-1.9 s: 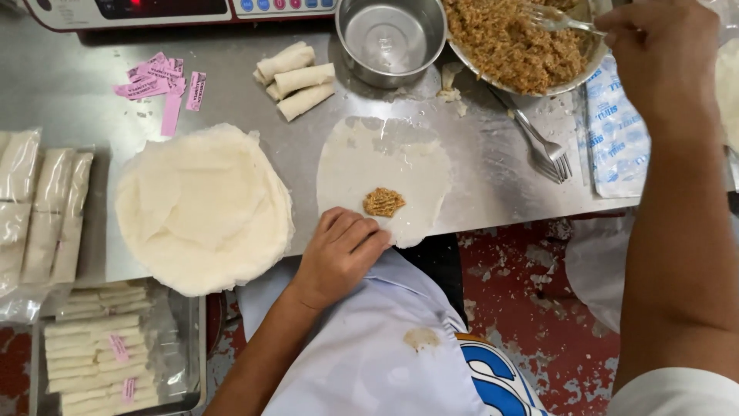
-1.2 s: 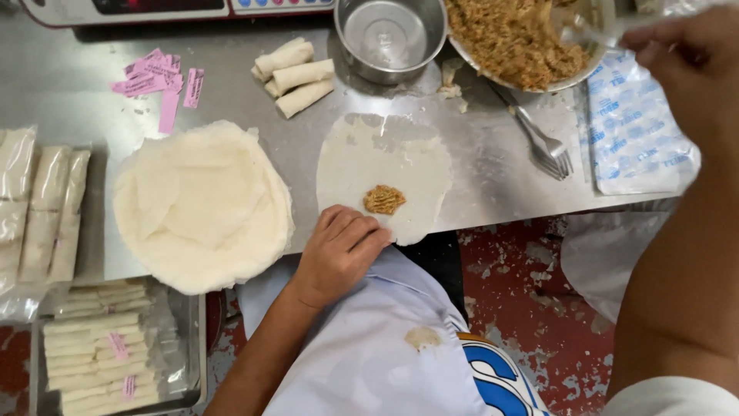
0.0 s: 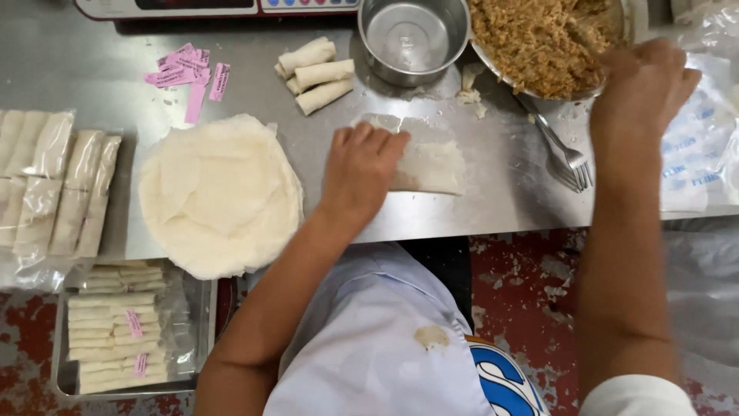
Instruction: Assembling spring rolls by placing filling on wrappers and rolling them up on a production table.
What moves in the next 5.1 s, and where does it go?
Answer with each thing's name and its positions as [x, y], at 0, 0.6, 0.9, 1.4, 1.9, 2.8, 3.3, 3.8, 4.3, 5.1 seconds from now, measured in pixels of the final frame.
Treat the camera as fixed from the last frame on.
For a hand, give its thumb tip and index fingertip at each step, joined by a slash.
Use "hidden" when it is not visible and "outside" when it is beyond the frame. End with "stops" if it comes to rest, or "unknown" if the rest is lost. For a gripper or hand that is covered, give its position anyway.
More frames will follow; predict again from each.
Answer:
metal fork: [591, 46] [601, 81] stops
thin spring roll wrapper: [410, 159] [394, 164] [397, 161] [394, 155] [379, 155] [391, 157] [390, 154] [393, 148] [396, 143] [400, 138]
left hand: [392, 148]/[404, 137] [404, 210]/[415, 176] [399, 195]/[404, 189] [407, 185]/[414, 180] [337, 186]/[335, 189] [402, 194]/[402, 184] [399, 203]/[414, 173] [392, 184]/[400, 177] [383, 170]/[387, 163] [377, 145]/[387, 129]
right hand: [611, 58]/[623, 54] [412, 214]/[415, 186] [440, 189]/[438, 178] [440, 180]/[447, 175] [401, 187]/[395, 184] [395, 162]/[373, 132] [395, 139]/[384, 105] [408, 178]/[412, 170] [407, 169]/[406, 158] [412, 146]/[408, 125]

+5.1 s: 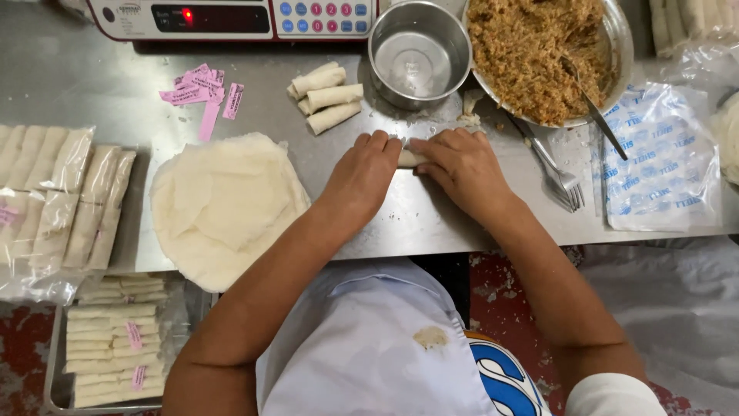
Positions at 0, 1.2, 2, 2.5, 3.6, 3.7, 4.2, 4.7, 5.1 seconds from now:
thin spring roll wrapper: [408, 158] [414, 173] [285, 98] stops
thin spring roll wrapper: [231, 209] [231, 209] [231, 209] [313, 198] [402, 184] [413, 190] [425, 160] [402, 194] [406, 195]
left hand: [385, 164]/[394, 149] [414, 194]/[411, 147] [265, 119]/[247, 123] [303, 187]/[318, 192] [425, 231]/[430, 189] [434, 214]/[441, 201] [373, 179]/[396, 179] [396, 202]/[388, 173] [380, 209]/[368, 173]
right hand: [418, 166]/[415, 146] [419, 174]/[416, 159] [350, 208]/[351, 164] [349, 227]/[356, 146] [430, 223]/[429, 210] [425, 227]/[452, 182] [484, 188]/[474, 181] [422, 187]/[424, 138] [400, 114]/[401, 94]

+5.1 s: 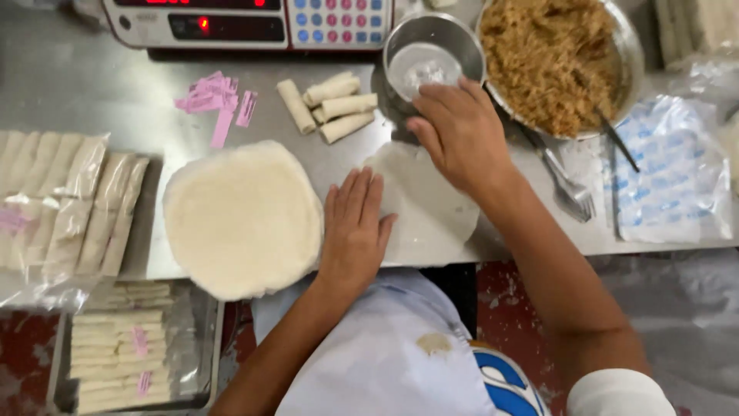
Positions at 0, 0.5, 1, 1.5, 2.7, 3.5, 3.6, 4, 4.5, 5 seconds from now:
metal fork: [607, 127] [607, 127] [620, 117] [664, 36] [592, 121] [466, 230] [474, 220] [594, 93] [612, 116] [612, 116]
thin spring roll wrapper: [418, 202] [418, 202] [418, 202] [418, 202] [418, 202] [418, 202] [418, 202] [418, 202] [420, 200] [414, 182]
dollop of brown filling: hidden hidden hidden hidden [539, 116] [413, 229] [415, 228] [415, 228] [415, 228] hidden
left hand: [392, 214]/[380, 179] [373, 198]/[375, 166] [424, 272]/[430, 246] [434, 264]/[432, 242] [408, 253]/[406, 207] [377, 235]/[408, 193] [377, 237]/[407, 194] [392, 238]/[403, 250] [412, 234]/[407, 230] [412, 195]/[406, 200]
right hand: [413, 121]/[413, 100] [414, 198]/[427, 152] [616, 135]/[630, 129] [700, 65]/[696, 40] [615, 136]/[598, 117] [515, 230]/[486, 221] [523, 226]/[493, 215] [643, 109]/[623, 99] [447, 251]/[448, 255] [440, 194]/[441, 193]

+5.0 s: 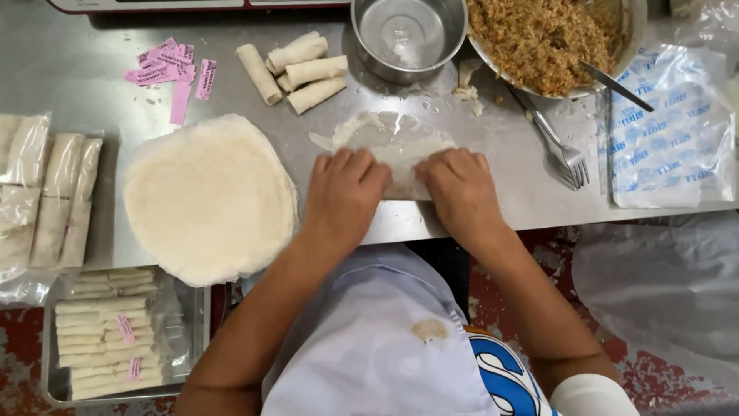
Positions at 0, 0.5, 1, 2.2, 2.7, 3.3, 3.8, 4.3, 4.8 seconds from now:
left hand: [388, 172]/[383, 178] [391, 201]/[406, 177] [358, 174]/[356, 153] [384, 175]/[383, 166] [397, 190]/[400, 181] [400, 193]/[409, 179] [377, 190]/[386, 174] [387, 176]/[388, 176] [378, 152]/[383, 159]
right hand: [420, 171]/[421, 170] [404, 205]/[405, 189] [427, 176]/[430, 175] [401, 193]/[391, 171] [425, 173]/[407, 134] [401, 156]/[375, 119] [411, 174]/[411, 141] [411, 166]/[414, 161] [405, 159]/[406, 148]

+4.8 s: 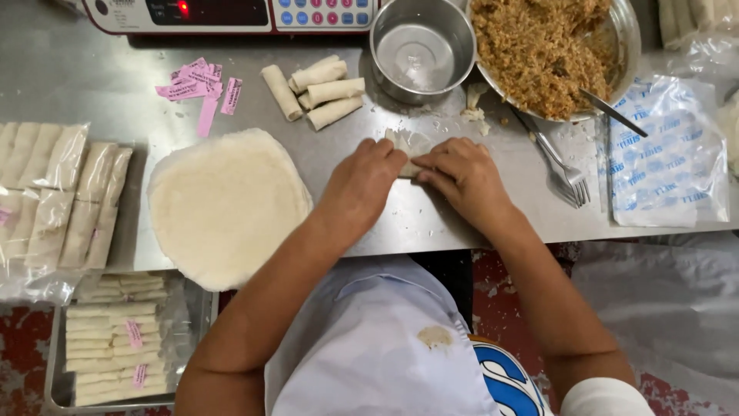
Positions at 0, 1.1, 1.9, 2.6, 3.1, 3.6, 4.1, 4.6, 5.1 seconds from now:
thin spring roll wrapper: [409, 159] [426, 137] [410, 170] [368, 143] [340, 125] stops
thin spring roll wrapper: hidden hidden hidden hidden [235, 205] [235, 205] [230, 204] [225, 204] [217, 174]
small bunch of round wrappers: hidden hidden hidden hidden hidden hidden [230, 207] [225, 208] [214, 178]
left hand: [392, 165]/[396, 172] [407, 129]/[408, 136] [427, 150]/[432, 135] [355, 108]/[348, 113] [302, 248]/[289, 238] [189, 268]/[173, 267] [224, 270]/[138, 249] [200, 255]/[174, 229] [257, 228]/[223, 201]
right hand: [417, 173]/[418, 162] [434, 133]/[431, 133] [397, 195]/[411, 115] [389, 208]/[396, 164] [363, 221]/[368, 181] [232, 268]/[237, 270] [221, 247]/[230, 248] [215, 246]/[219, 224] [244, 154]/[242, 156]

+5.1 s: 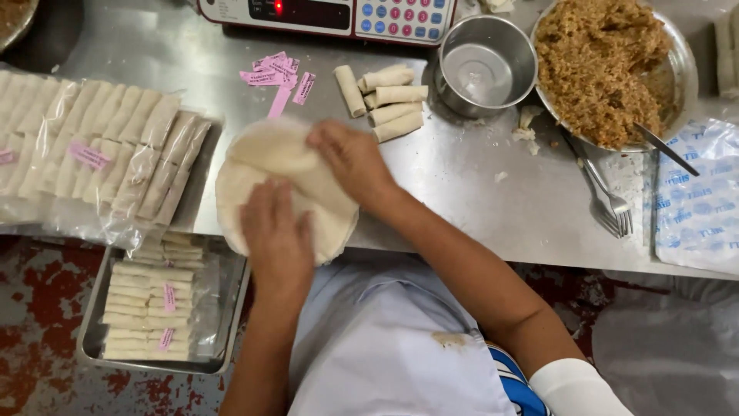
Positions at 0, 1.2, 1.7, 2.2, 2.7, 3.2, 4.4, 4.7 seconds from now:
thin spring roll wrapper: [283, 156] [478, 199] [472, 197] [478, 197] [467, 197] [448, 194] [494, 187] [494, 187]
small bunch of round wrappers: [283, 158] [475, 201] [468, 200] [468, 204] [447, 211] [403, 218] [323, 196] [339, 189]
left hand: [309, 211]/[286, 181] [436, 216]/[439, 214] [431, 222]/[422, 218] [435, 219]/[434, 168] [434, 230]/[442, 173] [396, 243]/[394, 175] [284, 232]/[237, 185] [348, 220]/[317, 179]
right hand: [313, 140]/[310, 141] [455, 226]/[449, 225] [468, 218]/[457, 222] [443, 226]/[468, 208] [485, 186]/[491, 185] [492, 176]/[489, 185] [414, 206]/[426, 192] [333, 250]/[351, 198]

